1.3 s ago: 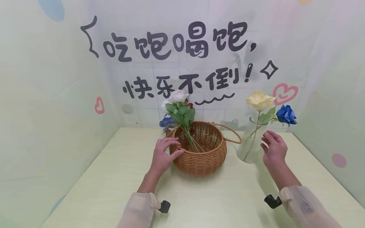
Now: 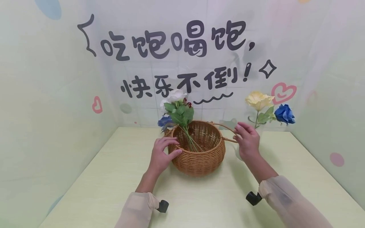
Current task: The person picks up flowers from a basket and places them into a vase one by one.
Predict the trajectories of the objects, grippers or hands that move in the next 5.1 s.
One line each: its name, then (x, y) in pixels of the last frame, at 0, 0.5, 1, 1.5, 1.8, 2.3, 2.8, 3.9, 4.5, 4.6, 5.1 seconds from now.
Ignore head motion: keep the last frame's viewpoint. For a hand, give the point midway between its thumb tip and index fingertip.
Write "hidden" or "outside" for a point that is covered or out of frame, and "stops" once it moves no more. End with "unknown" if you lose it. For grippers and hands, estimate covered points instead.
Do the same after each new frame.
large white rose with leafy stem: (171, 111) (171, 111) (171, 111) (171, 111) (171, 111) (171, 111) (171, 110) (178, 112) (180, 110) (181, 110) (185, 105)
right hand: (231, 124) (217, 116) (198, 114) (186, 125) (184, 128) (183, 131) (182, 134) (184, 131) (185, 130) (185, 130) (187, 126)

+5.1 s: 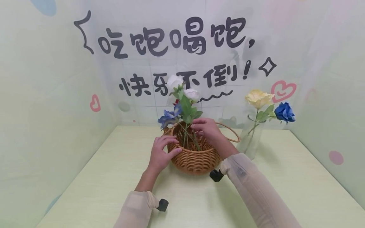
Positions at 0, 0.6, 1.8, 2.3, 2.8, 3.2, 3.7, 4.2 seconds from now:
large white rose with leafy stem: (184, 103) (202, 95) (238, 80) (254, 76) (265, 70) (270, 66) (278, 62) (273, 63)
right hand: (186, 124) (195, 116) (222, 101) (237, 97) (248, 91) (253, 88) (261, 83) (259, 83)

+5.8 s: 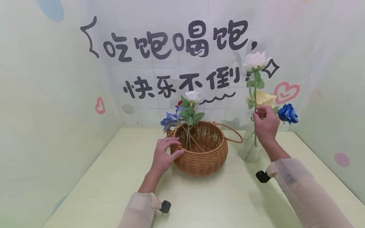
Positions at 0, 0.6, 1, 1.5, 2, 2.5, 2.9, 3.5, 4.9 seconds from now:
large white rose with leafy stem: (255, 90) (247, 94) (247, 95) (248, 95) (252, 103) (252, 104) (251, 108) stops
right hand: (251, 110) (250, 111) (249, 112) (248, 113) (248, 116) (251, 116) (253, 118) (250, 120) (210, 118)

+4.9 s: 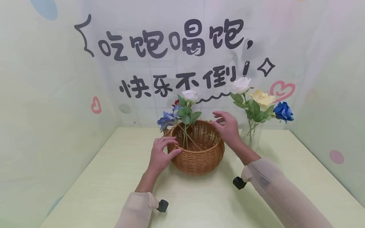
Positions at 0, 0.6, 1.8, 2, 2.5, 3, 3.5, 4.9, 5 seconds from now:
blue-purple iris flower: (168, 120) (168, 120) (168, 120) (170, 121) (172, 119) (179, 112) (187, 103) (220, 86) (224, 84)
right hand: (207, 117) (190, 122) (185, 137) (185, 137) (184, 135) (187, 131) (188, 127) (207, 112) (209, 110)

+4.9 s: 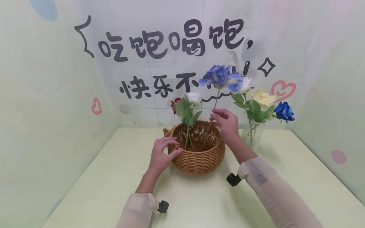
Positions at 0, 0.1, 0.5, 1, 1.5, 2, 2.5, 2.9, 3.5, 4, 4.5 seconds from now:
blue-purple iris flower: (220, 86) (224, 84) (233, 78) (246, 75) (261, 68) (273, 64) (285, 60) (290, 59) (285, 74) (287, 78) (289, 80)
right hand: (206, 113) (209, 111) (217, 105) (228, 101) (242, 95) (253, 90) (263, 87) (266, 86) (262, 97) (263, 102) (264, 102)

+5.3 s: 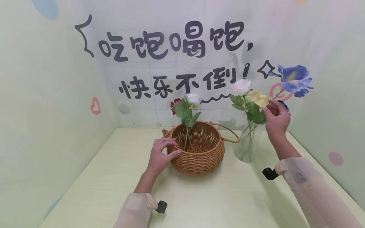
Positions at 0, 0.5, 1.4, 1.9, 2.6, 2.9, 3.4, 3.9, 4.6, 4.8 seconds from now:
blue-purple iris flower: (289, 86) (283, 89) (276, 95) (275, 100) (264, 110) stops
right hand: (261, 104) (260, 105) (255, 112) (254, 115) (254, 126) (252, 128) (244, 129) (229, 128) (213, 124) (209, 122)

